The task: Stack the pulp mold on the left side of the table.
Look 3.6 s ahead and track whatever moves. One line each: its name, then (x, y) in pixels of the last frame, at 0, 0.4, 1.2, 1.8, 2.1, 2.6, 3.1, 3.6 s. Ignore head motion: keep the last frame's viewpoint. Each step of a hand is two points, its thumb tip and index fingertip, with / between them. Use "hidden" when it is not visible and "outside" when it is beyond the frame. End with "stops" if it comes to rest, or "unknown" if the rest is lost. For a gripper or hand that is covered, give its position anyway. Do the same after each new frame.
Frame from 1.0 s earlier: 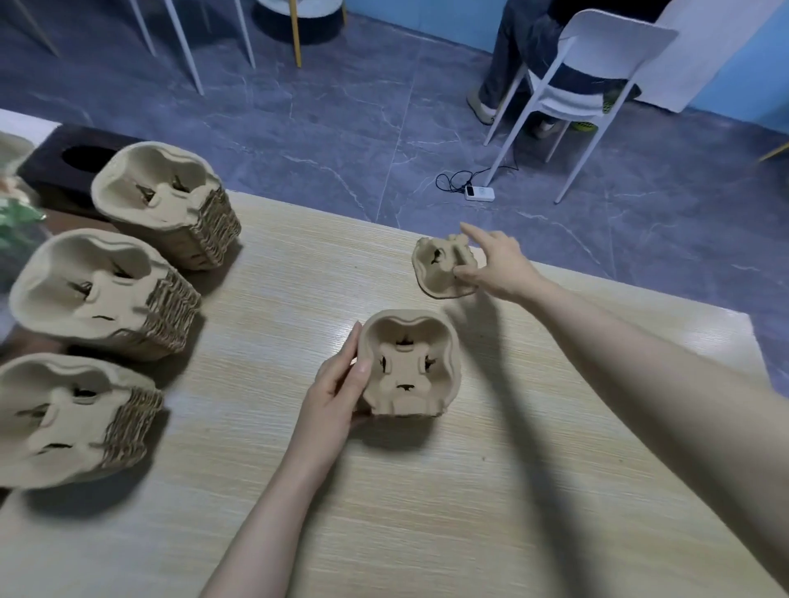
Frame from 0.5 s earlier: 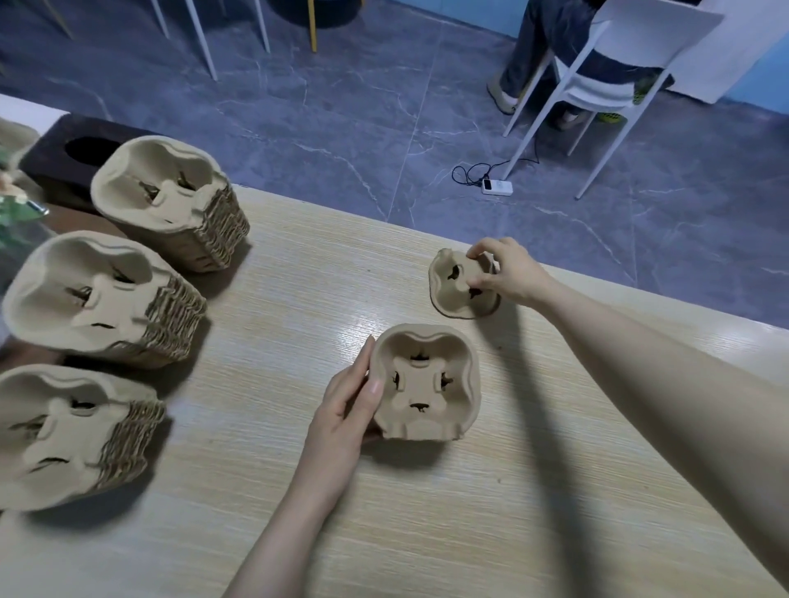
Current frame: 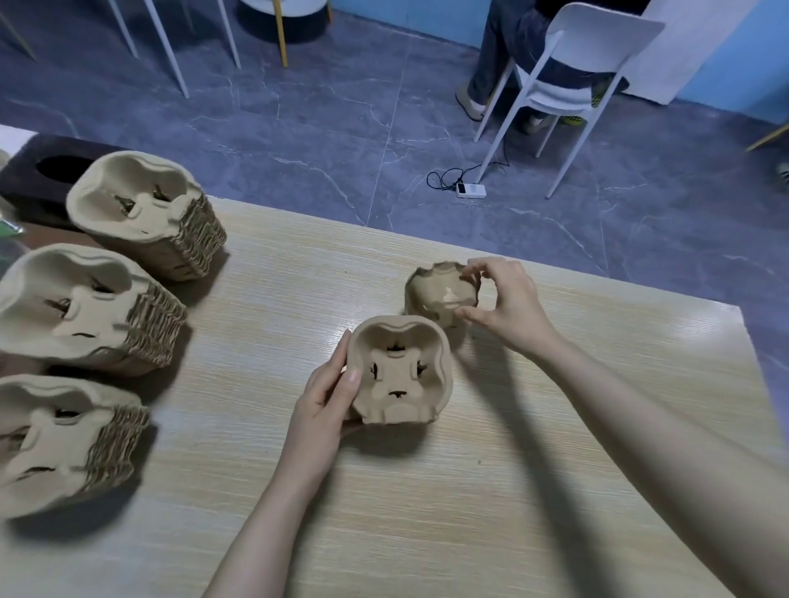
single pulp cup holder: (441, 293) (444, 308) (416, 344) (400, 367) (400, 374) (395, 413) (383, 458) (228, 588)
stack of pulp cup holders: (398, 371) (398, 373) (394, 397) (398, 387) (398, 392) (390, 433) (383, 479) outside
left hand: (362, 361)/(350, 329) (359, 366)/(353, 331) (329, 351)/(354, 330) (366, 364)/(358, 327) (365, 375)/(351, 330) (360, 456)/(320, 382) (360, 513)/(328, 441) outside
right hand: (456, 316)/(462, 276) (454, 329)/(462, 294) (453, 388)/(457, 390) (441, 384)/(452, 352) (415, 401)/(425, 362) (425, 459)/(451, 392) (406, 520)/(429, 426) outside/(286, 522)

